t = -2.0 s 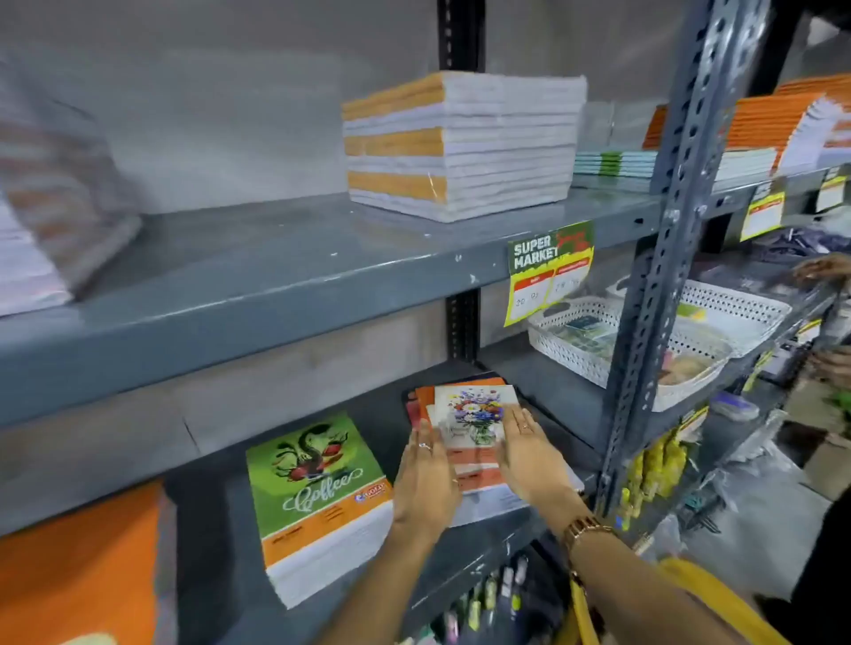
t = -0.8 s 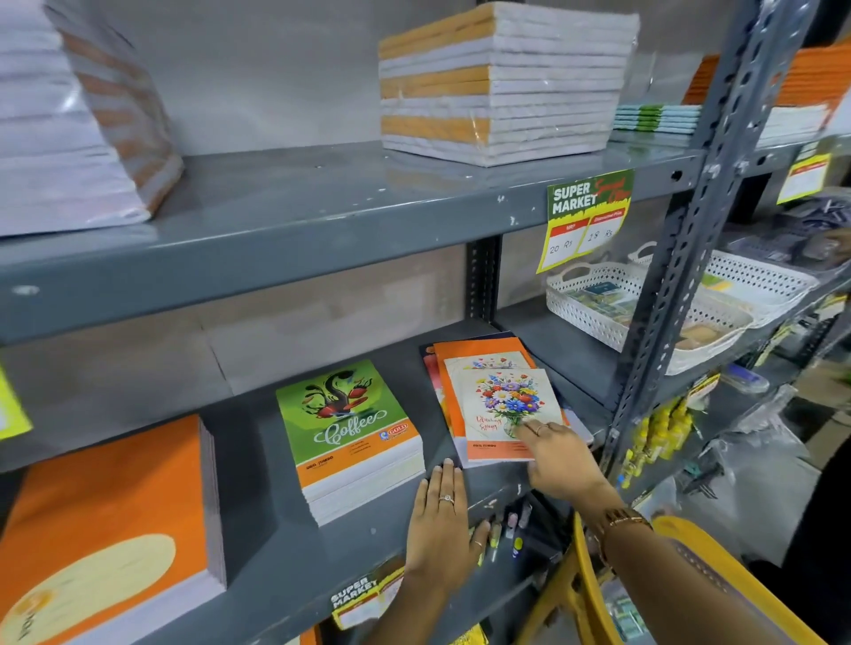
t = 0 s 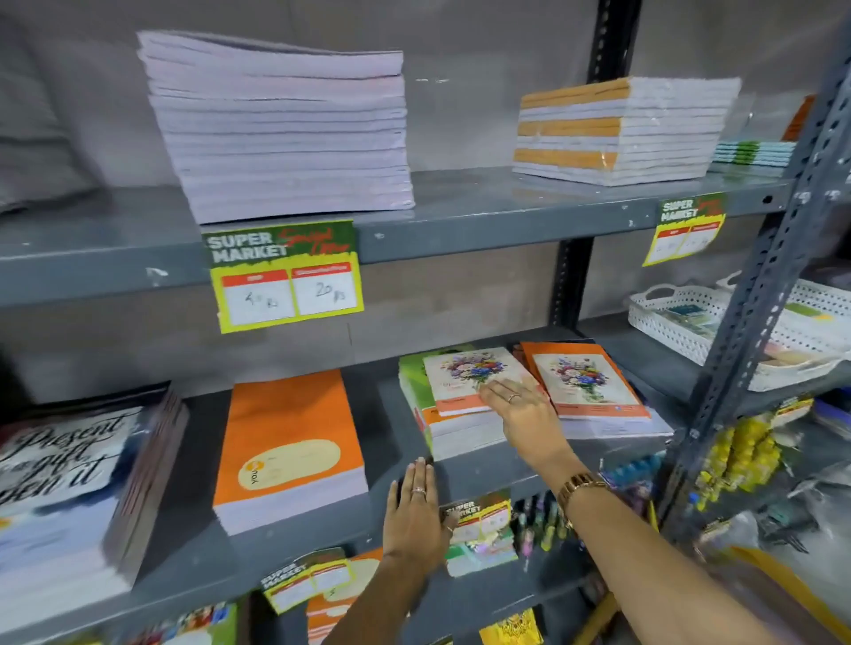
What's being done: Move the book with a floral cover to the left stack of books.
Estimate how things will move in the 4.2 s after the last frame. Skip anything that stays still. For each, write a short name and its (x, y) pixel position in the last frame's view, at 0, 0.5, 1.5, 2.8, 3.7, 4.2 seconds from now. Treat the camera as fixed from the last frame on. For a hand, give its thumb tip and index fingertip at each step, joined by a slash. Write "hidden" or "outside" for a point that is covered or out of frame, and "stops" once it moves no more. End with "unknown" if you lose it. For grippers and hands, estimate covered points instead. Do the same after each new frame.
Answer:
floral cover notebook: (479, 379) (457, 379) (451, 383) (451, 383) (451, 383) hidden
floral cover notebook: (585, 383) (585, 383) (585, 382) (597, 381) (499, 345) (465, 376)
left hand: (453, 502)/(427, 457) (442, 504)/(416, 464) (553, 475)/(539, 432) (543, 476)/(529, 434) (460, 516)/(450, 469) (449, 524)/(439, 475)
right hand: (521, 429)/(488, 402) (501, 406)/(463, 388) (551, 416)/(574, 389) (604, 422)/(568, 398) (494, 397)/(477, 370) (458, 422)/(435, 395)

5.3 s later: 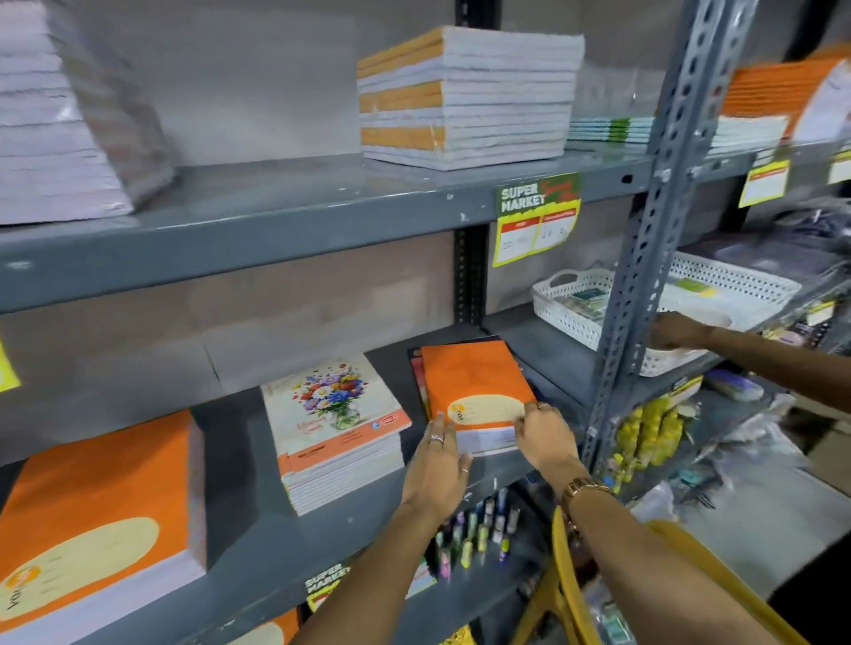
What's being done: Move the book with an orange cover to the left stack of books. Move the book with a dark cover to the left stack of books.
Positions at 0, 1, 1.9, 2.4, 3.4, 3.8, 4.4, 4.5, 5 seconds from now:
orange cover notebook: (476, 380) (476, 340) (93, 459) (86, 505) (116, 504) stops
dark 'Present is a gift' notebook: (420, 378) (420, 378) (420, 378) (420, 378) (467, 393) (478, 393) (484, 388) (484, 384) (430, 365)
left hand: (466, 445)/(448, 410) (438, 364)/(433, 364) outside/(19, 526) outside (417, 391)/(415, 377) (470, 417)/(434, 397) (451, 400)/(442, 401) (451, 398)/(443, 397) (380, 387)/(372, 381)
right hand: (523, 414)/(530, 412) (527, 360)/(525, 364) (187, 467)/(197, 456) (178, 514)/(199, 490) (505, 390)/(523, 394) (518, 412)/(541, 413) (528, 406)/(541, 404) (529, 400)/(548, 397) (481, 376)/(509, 368)

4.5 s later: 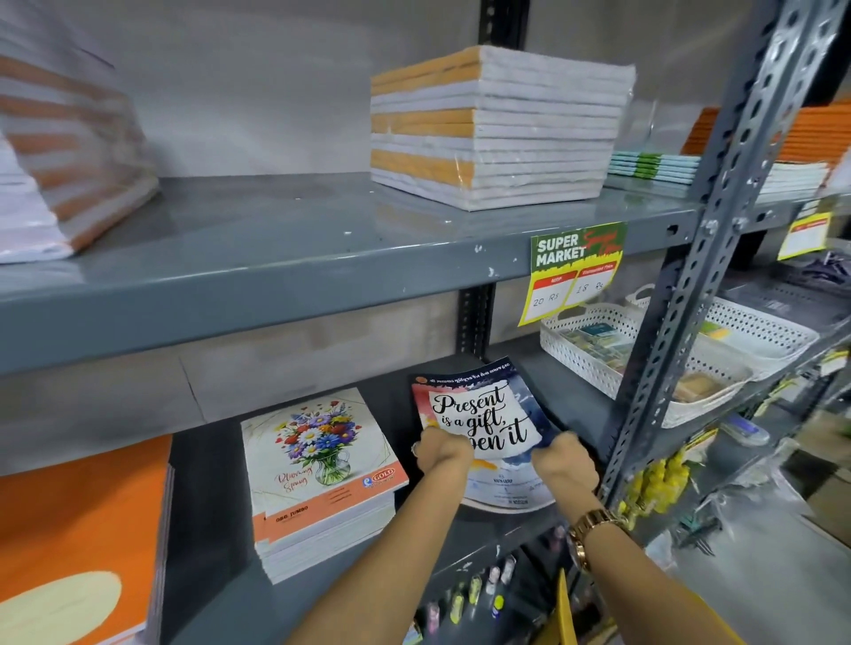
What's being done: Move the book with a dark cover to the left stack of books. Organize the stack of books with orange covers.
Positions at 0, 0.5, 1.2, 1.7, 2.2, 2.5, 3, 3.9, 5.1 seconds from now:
orange cover notebook: (73, 545) (73, 545) (73, 545) (73, 545) (73, 545) (73, 545) (73, 545) (73, 545) (55, 553)
dark 'Present is a gift' notebook: (488, 431) (429, 416) outside outside outside outside outside outside outside
left hand: (453, 448)/(443, 444) (375, 440)/(366, 430) outside outside outside outside outside outside outside
right hand: (538, 454)/(558, 451) (489, 433)/(521, 424) (23, 574)/(58, 560) outside outside outside outside outside (85, 638)/(86, 575)

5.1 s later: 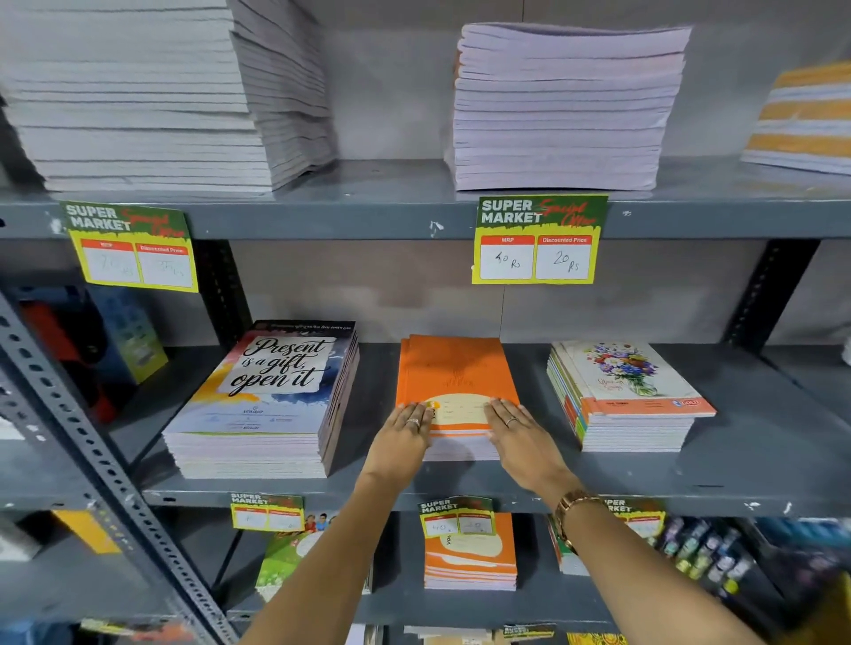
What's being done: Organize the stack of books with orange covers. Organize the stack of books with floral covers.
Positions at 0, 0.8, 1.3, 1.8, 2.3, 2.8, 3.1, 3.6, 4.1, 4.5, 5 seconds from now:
floral cover notebook: (630, 376) (630, 376) (630, 376) (630, 376) (630, 376) (630, 376) (630, 376) (630, 376) (630, 376) (613, 377) (610, 377)
left hand: (425, 434)/(426, 398) (419, 435)/(423, 399) (417, 439)/(425, 400) (424, 431)/(423, 403) (424, 433)/(421, 406) (418, 431)/(420, 411) (420, 431)/(421, 414) (418, 432)/(420, 415) (481, 411)/(473, 370) (596, 407)/(584, 366) (624, 410)/(607, 376)
right hand: (489, 427)/(485, 395) (494, 436)/(479, 397) (489, 434)/(478, 397) (483, 427)/(477, 398) (483, 428)/(476, 398) (483, 428)/(476, 397) (488, 430)/(477, 397) (493, 432)/(479, 398) (578, 412)/(589, 376) (652, 413)/(662, 372) (664, 409)/(659, 374)

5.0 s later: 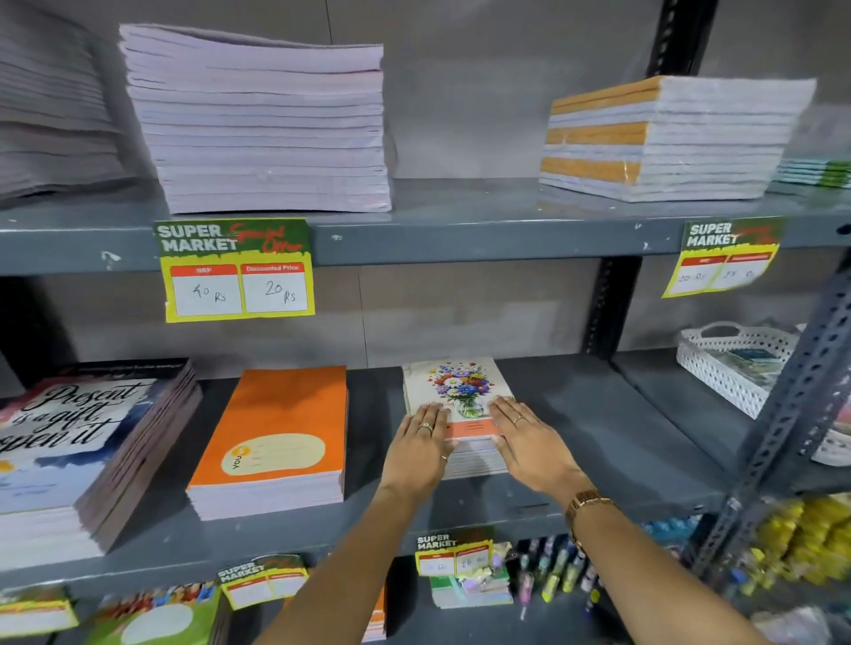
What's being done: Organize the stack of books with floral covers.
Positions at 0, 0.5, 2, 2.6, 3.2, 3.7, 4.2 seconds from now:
left hand: (453, 435)/(441, 399) (438, 430)/(431, 396) (434, 457)/(417, 394) (455, 470)/(436, 419) (447, 472)/(431, 421) (433, 436)/(425, 400) (436, 440)/(426, 403)
right hand: (492, 430)/(490, 394) (482, 427)/(476, 391) (517, 435)/(523, 395) (519, 434)/(506, 441) (519, 439)/(507, 427) (496, 429)/(490, 403) (502, 430)/(488, 402)

